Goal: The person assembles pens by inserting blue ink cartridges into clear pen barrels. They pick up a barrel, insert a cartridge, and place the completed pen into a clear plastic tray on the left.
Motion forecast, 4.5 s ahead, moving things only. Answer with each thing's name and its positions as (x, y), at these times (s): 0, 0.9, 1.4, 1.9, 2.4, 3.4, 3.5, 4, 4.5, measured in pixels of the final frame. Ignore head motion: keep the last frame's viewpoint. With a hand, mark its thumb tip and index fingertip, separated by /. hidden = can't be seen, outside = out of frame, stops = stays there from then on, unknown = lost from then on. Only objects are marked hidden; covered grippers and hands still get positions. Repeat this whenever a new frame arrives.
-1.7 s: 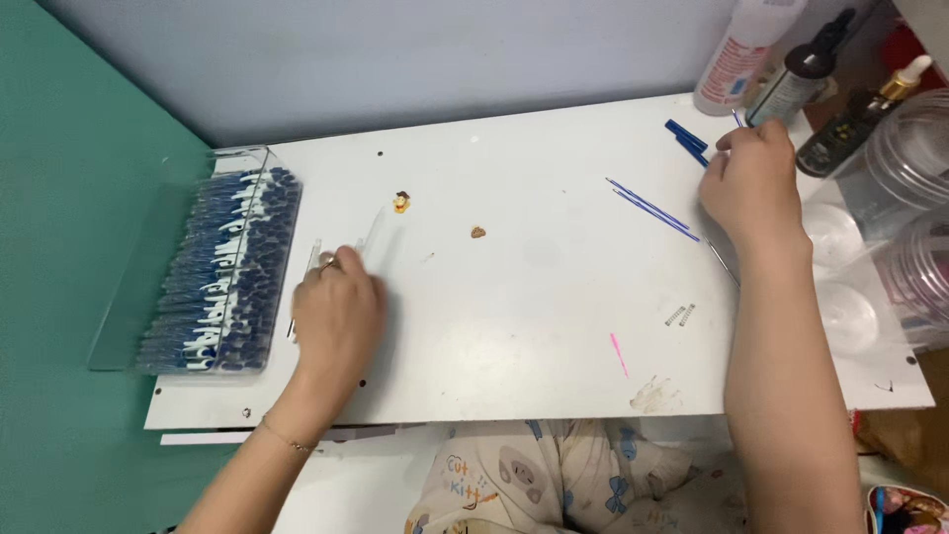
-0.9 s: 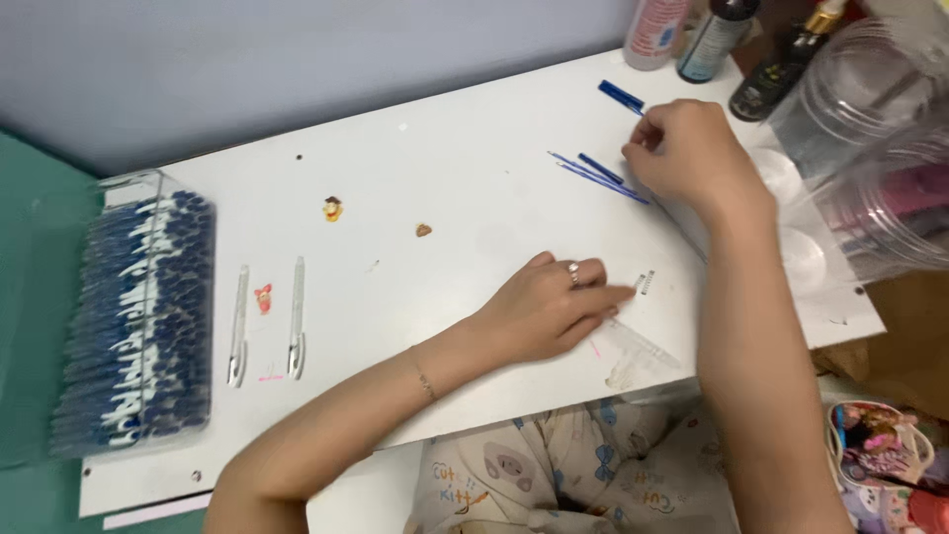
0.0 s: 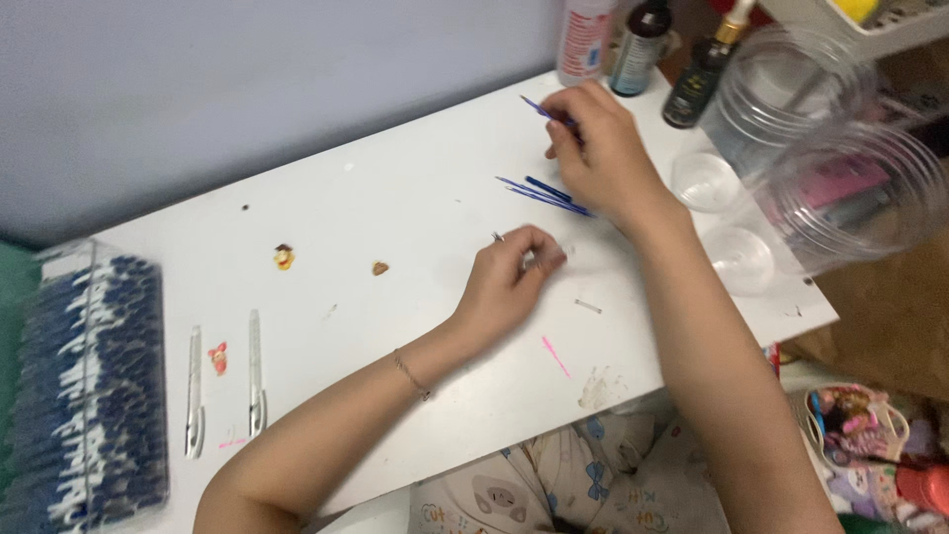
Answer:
clear pen barrel with white clip: (513, 251) (421, 179) (413, 199) (415, 197) (411, 196) (525, 162) (541, 158) (506, 146) (502, 150)
thin blue ink cartridge: (552, 116) (516, 192) (495, 191) (499, 195) (475, 189) (544, 141) (542, 156) (504, 159) (500, 161)
dark blue pen plunger: (550, 123) (550, 123) (550, 123) (550, 123) (550, 123) (550, 123) (550, 123) (566, 117) (561, 144)
small metal spring: (565, 257) (482, 187) (476, 200) hidden hidden hidden hidden hidden hidden
left hand: (559, 253)/(552, 259) (463, 175)/(473, 187) (406, 189)/(436, 171) (408, 183)/(439, 156) (400, 185)/(390, 162) (503, 190)/(498, 170) (522, 207)/(529, 180) (498, 186)/(512, 164) (493, 184)/(506, 163)
right hand: (554, 124)/(542, 113) (514, 201)/(506, 200) (509, 187)/(498, 184) (482, 201)/(471, 183) (470, 194)/(463, 164) (568, 120)/(527, 134) (575, 108)/(531, 81) (572, 130)/(574, 112) (580, 159)/(579, 147)

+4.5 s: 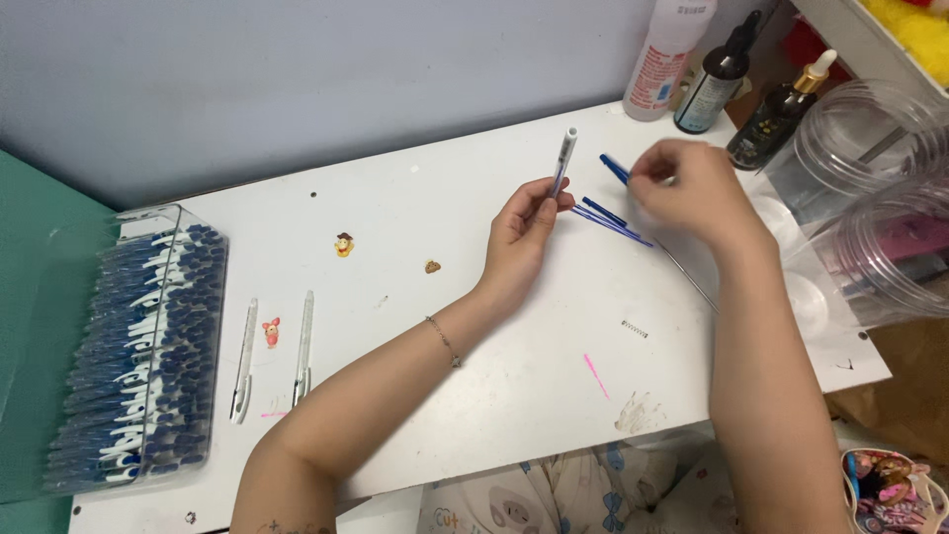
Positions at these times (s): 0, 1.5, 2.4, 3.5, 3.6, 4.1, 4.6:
clear pen barrel with white clip: (562, 168) (570, 202) (566, 188) (570, 183) (571, 181) (523, 154) (117, 341)
thin blue ink cartridge: (559, 178) (564, 206) (557, 190) (562, 185) (563, 185) (510, 162) hidden
dark blue pen plunger: (617, 169) (606, 179) (602, 174) (602, 169) (604, 165) (539, 133) (167, 327)
left hand: (550, 199)/(564, 180) (565, 211)/(566, 201) (542, 199)/(546, 192) (543, 201)/(545, 195) (543, 201)/(547, 192) (491, 189)/(498, 166) (60, 375)/(71, 332)
right hand: (636, 185)/(636, 174) (612, 175)/(601, 165) (626, 166)/(609, 167) (622, 153)/(595, 155) (622, 151)/(597, 148) (640, 130)/(625, 124) (560, 201)/(553, 193)

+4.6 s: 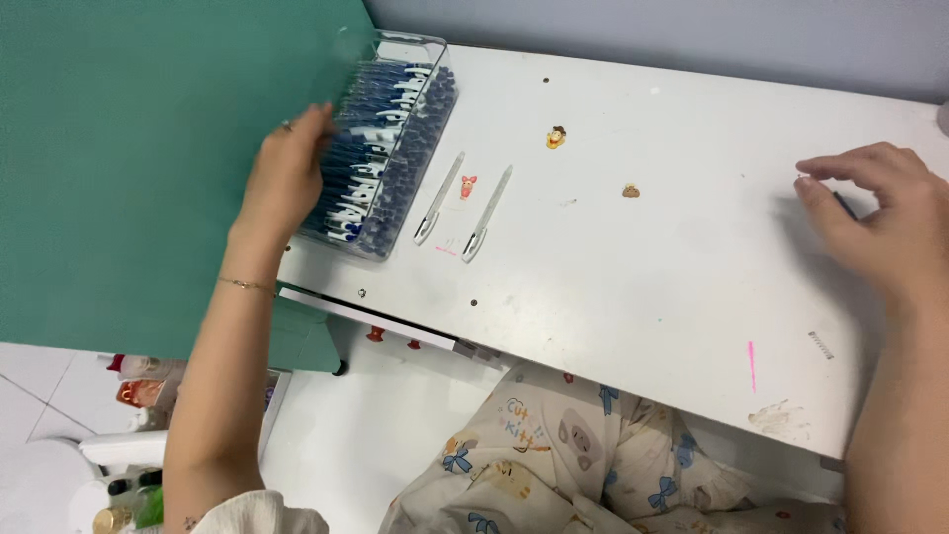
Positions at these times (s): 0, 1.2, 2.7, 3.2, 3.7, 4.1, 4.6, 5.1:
clear pen barrel with white clip: (486, 214) (593, 211) (692, 157) (697, 177) (704, 183) (658, 146) (580, 120) (652, 155)
thin blue ink cartridge: (864, 213) (864, 213) (709, 204) (718, 207) (726, 219) (721, 167) (669, 194) (699, 184)
small metal spring: (820, 344) hidden hidden (796, 145) (753, 162) (712, 129) (636, 178) hidden
left hand: (314, 141)/(333, 112) (556, 204)/(562, 167) (689, 165)/(714, 131) (723, 194)/(721, 196) (735, 201)/(738, 203) (710, 155)/(708, 148) (562, 77)/(601, 85) (635, 120)/(692, 134)
right hand: (807, 179)/(803, 167) (802, 352)/(810, 342) (700, 211)/(692, 196) (795, 150)/(805, 135) (748, 176)/(755, 157) (698, 210)/(695, 191) (684, 227)/(671, 209) (696, 207)/(700, 173)

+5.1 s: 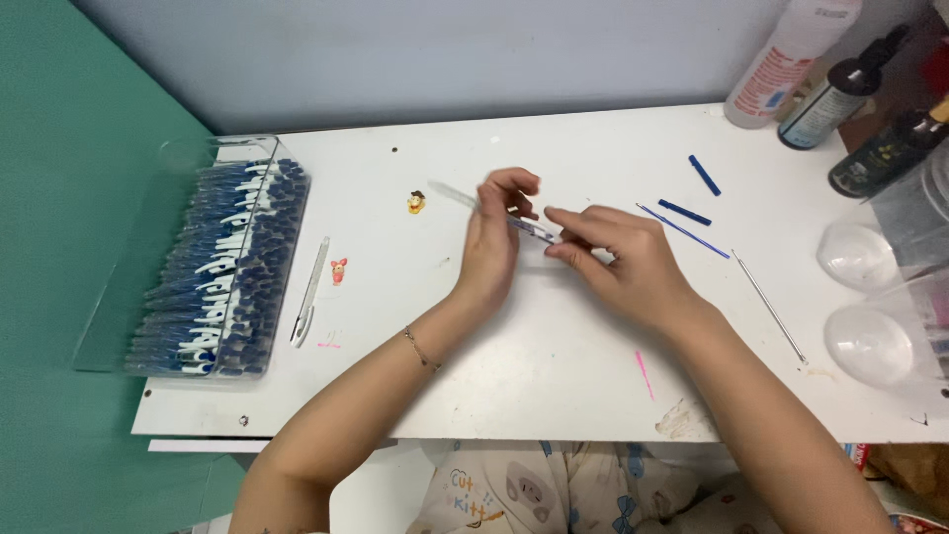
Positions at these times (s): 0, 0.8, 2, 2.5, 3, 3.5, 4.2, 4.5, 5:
clear pen barrel with white clip: (497, 212) (589, 190) (600, 230) (611, 239) (612, 246) (603, 252) stops
thin blue ink cartridge: (540, 233) (584, 202) hidden hidden hidden hidden hidden hidden hidden
dark blue pen plunger: (704, 174) (704, 178) (653, 196) (647, 212) (638, 210) (604, 221) (616, 218) stops
left hand: (472, 183)/(531, 182) (567, 231)/(558, 227) (590, 244)/(591, 244) (594, 252)/(600, 245) (598, 257)/(601, 251) (604, 261)/(623, 248) (604, 263)/(624, 240) (598, 269)/(628, 236) (594, 270)/(622, 255)
right hand: (554, 247)/(547, 216) (697, 180)/(705, 169) (652, 191)/(646, 190) (623, 208)/(627, 204) (616, 213)/(613, 201) (589, 225)/(582, 215) (593, 223)/(609, 226) stops

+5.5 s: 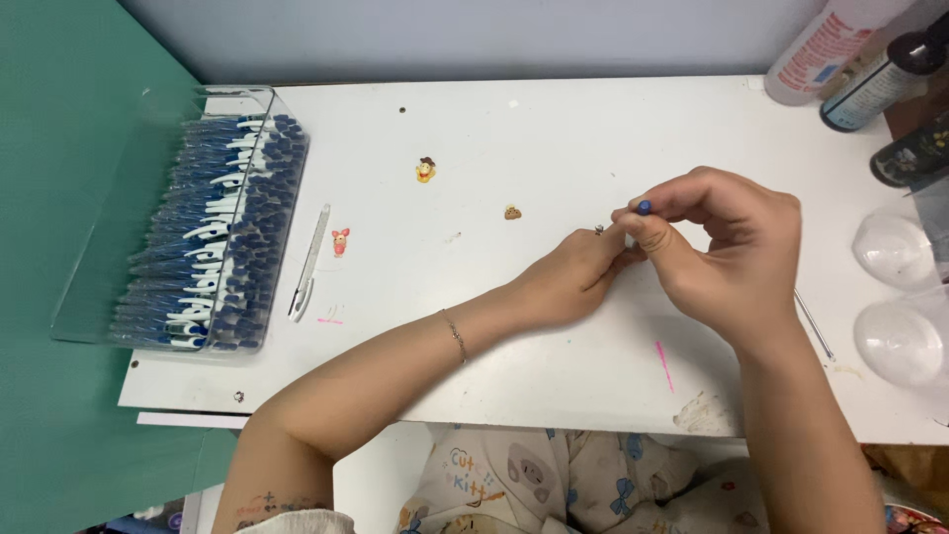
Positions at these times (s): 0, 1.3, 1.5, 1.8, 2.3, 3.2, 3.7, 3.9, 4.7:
clear pen barrel with white clip: (627, 240) (656, 223) (657, 221) (648, 183) (181, 195) hidden hidden hidden hidden
clear pen barrel with white clip: (310, 263) (310, 263) (310, 263) (310, 263) (310, 263) (313, 237) (534, 161) (500, 169) (529, 176)
thin blue ink cartridge: hidden (647, 238) (648, 235) (639, 195) hidden hidden hidden hidden hidden
thin blue ink cartridge: (714, 213) (714, 213) (714, 213) (714, 213) (680, 192) (696, 166) (596, 201) (579, 216) (572, 203)
dark blue pen plunger: (644, 208) hidden hidden (687, 141) (235, 180) hidden hidden hidden hidden
dark blue pen plunger: hidden hidden hidden hidden (713, 194) (707, 169) (608, 206) (595, 219) (595, 210)
left hand: (624, 254)/(655, 236) (635, 260)/(648, 273) (636, 258)/(649, 269) (621, 223)/(641, 225) (117, 232)/(140, 212) (301, 261)/(298, 243) (502, 126)/(525, 127) (470, 148)/(491, 150) (500, 160)/(526, 161)
right hand: (625, 212)/(641, 219) (689, 167)/(670, 164) (694, 167)/(671, 164) (721, 145)/(696, 111) (692, 200)/(695, 185) (719, 176)/(714, 172) (616, 218)/(599, 216) (600, 225)/(587, 222) (597, 216)/(589, 199)

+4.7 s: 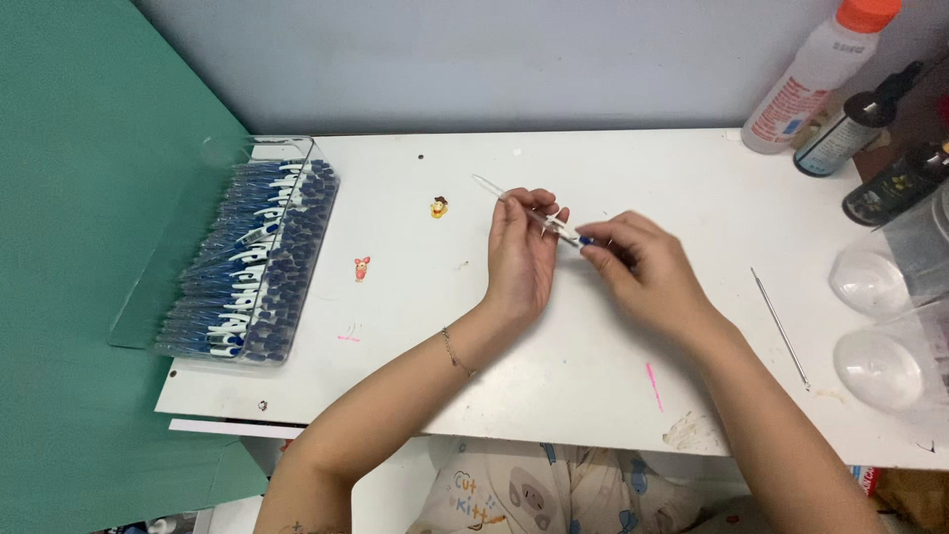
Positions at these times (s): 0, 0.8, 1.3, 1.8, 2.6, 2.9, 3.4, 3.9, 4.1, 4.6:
clear pen barrel with white clip: (528, 211) (612, 199) (633, 220) (645, 237) (631, 225) (636, 230) (636, 252) (627, 266) (637, 267) (643, 269)
thin blue ink cartridge: (564, 233) (612, 198) (616, 237) (625, 252) (616, 241) (619, 245) (624, 268) hidden hidden hidden
dark blue pen plunger: (586, 240) (791, 164) (706, 191) (735, 182) (725, 165) (710, 191) (710, 213) (689, 233) (694, 236) (679, 238)
left hand: (503, 197)/(526, 199) (566, 239)/(597, 202) (596, 255)/(629, 229) (605, 269)/(637, 253) (596, 259)/(628, 242) (598, 263)/(630, 246) (615, 279)/(633, 294) (618, 277)/(647, 290) (620, 282)/(652, 290) (621, 285)/(651, 296)
right hand: (587, 245)/(580, 231) (786, 164)/(783, 143) (722, 174)/(717, 153) (759, 169)/(760, 147) (742, 185)/(731, 150) (777, 174)/(731, 194) (748, 209)/(704, 180) (713, 237)/(683, 185) (714, 239)/(680, 184) (675, 245)/(652, 185)

